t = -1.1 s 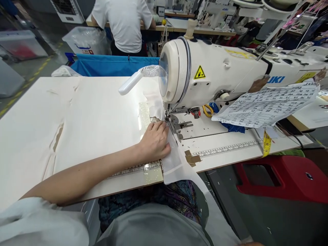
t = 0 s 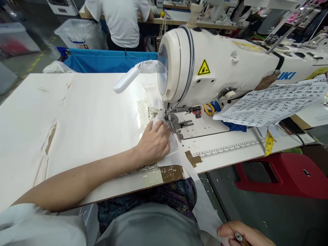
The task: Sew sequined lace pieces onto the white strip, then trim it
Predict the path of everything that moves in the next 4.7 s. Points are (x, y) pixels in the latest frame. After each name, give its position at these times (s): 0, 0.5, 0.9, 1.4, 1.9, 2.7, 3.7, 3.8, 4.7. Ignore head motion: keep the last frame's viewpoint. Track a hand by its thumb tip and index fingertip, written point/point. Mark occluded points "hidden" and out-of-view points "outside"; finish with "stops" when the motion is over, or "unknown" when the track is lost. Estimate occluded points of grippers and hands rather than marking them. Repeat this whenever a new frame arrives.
wooden-handled awl: hidden (223, 215) (212, 199) (202, 180) (191, 185) (190, 171) (192, 153) (191, 158) (175, 134)
sheer white fabric piece: (183, 163) (182, 158) (182, 157) (180, 157) (173, 156) (174, 152) (176, 147) (174, 148) (169, 131)
left hand: (169, 140)/(170, 131) (169, 141)/(170, 131) (170, 141)/(170, 132) (165, 133)/(167, 128) (165, 135)/(168, 127) (168, 139)/(170, 129) (160, 125)/(164, 129) (162, 123)/(165, 128) (168, 123)/(165, 124)

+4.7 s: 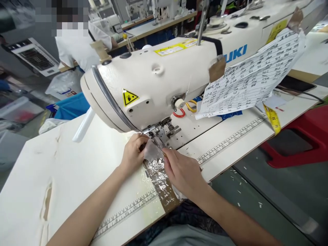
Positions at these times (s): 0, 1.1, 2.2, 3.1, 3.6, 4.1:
wooden-handled awl: (162, 151) (181, 180) (201, 187) (189, 179) (177, 166) (170, 159)
sheer white fabric piece: (155, 150) (160, 159) (168, 163) (169, 167) (164, 165) (162, 163)
left hand: (151, 142)/(150, 144) (148, 149)/(156, 147) (147, 155)/(155, 144) (147, 151)/(157, 147) (149, 153)/(156, 149) (149, 152)/(154, 143)
right hand: (166, 157)/(162, 152) (183, 184)/(176, 181) (194, 191)/(190, 189) (184, 186)/(179, 180) (175, 172)/(170, 167) (170, 165)/(165, 162)

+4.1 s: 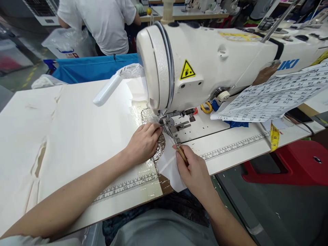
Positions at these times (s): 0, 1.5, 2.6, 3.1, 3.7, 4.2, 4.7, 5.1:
wooden-handled awl: (178, 148) (170, 139) (170, 139) (170, 140) (189, 178) (187, 177) (183, 167) (181, 163)
sheer white fabric piece: (168, 150) (160, 145) (161, 146) (161, 150) (171, 160) (171, 159) (168, 159) (169, 156)
left hand: (157, 137)/(163, 131) (160, 128)/(160, 131) (159, 128)/(157, 132) (158, 128)/(163, 132) (161, 141)/(166, 136) (161, 146)/(168, 136) (162, 145)/(166, 132) (163, 147)/(166, 133)
right hand: (178, 153)/(172, 150) (177, 148)/(172, 141) (176, 148)/(172, 140) (175, 146)/(171, 139) (195, 185)/(186, 180) (192, 183)/(183, 174) (188, 173)/(181, 164) (186, 167)/(180, 160)

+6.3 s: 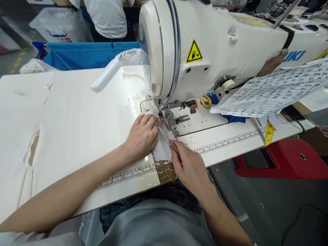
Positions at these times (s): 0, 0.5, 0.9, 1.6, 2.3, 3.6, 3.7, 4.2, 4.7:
wooden-handled awl: (172, 144) (173, 148) (186, 151) (193, 153) (186, 152) hidden hidden (162, 151) (166, 148)
sheer white fabric piece: (161, 137) (161, 131) (152, 116) (150, 112) (146, 106) (144, 101) (144, 100) (140, 95) (140, 95)
sheer white fabric piece: (32, 150) (32, 150) (32, 150) (32, 150) (32, 150) (32, 150) (32, 150) (26, 179) (9, 192)
narrow white strip: hidden hidden (180, 159) (181, 159) (178, 156) (169, 135) (169, 137) (179, 153) (179, 153)
left hand: (157, 130)/(161, 122) (164, 139)/(167, 128) (165, 140)/(167, 128) (165, 142)/(167, 131) (162, 136)/(163, 125) (154, 127)/(160, 120) (152, 128)/(157, 122) (19, 181)/(36, 170) outside
right hand: (174, 150)/(169, 143) (176, 154)/(170, 147) (188, 158)/(183, 150) (192, 156)/(186, 149) (184, 153)/(178, 145) (164, 145)/(162, 137) (164, 152)/(161, 143) (162, 159)/(162, 144) (165, 159)/(166, 146)

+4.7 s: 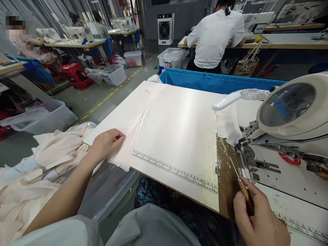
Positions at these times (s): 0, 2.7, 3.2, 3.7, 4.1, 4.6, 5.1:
wooden-handled awl: (241, 183) hidden hidden outside outside outside (260, 240)
sheer white fabric piece: (128, 137) (249, 214) (252, 212) (260, 208) (259, 201) (253, 197) (240, 191)
left hand: (123, 137)/(123, 141) (241, 176)/(241, 154) (242, 172)/(242, 161) (241, 172)/(241, 162) (242, 173)/(242, 163) (242, 172)/(241, 160) (237, 165)/(239, 157)

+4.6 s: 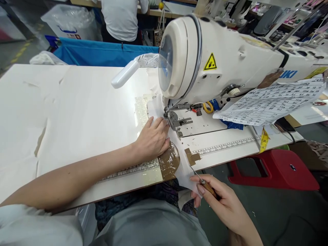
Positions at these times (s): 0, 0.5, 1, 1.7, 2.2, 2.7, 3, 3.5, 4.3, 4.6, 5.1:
wooden-handled awl: (203, 182) (188, 179) (189, 180) (187, 167) (183, 154) (196, 157) (188, 149) (177, 132) (174, 129) stops
sheer white fabric piece: (179, 152) (172, 153) (171, 152) (172, 149) (170, 143) (176, 143) (170, 132) (166, 126) stops
left hand: (170, 137)/(169, 127) (165, 133)/(166, 125) (165, 131)/(166, 122) (168, 137)/(169, 127) (166, 133)/(168, 124) (164, 121)/(168, 123) (164, 119)/(164, 121) (166, 120)/(164, 122) stops
right hand: (199, 185)/(189, 181) (182, 182)/(176, 180) (184, 182)/(177, 177) (184, 170)/(176, 165) (181, 157)/(173, 153) (188, 160)/(179, 154) (186, 151)/(180, 144) (180, 137)/(176, 132) (178, 136)/(174, 131) stops

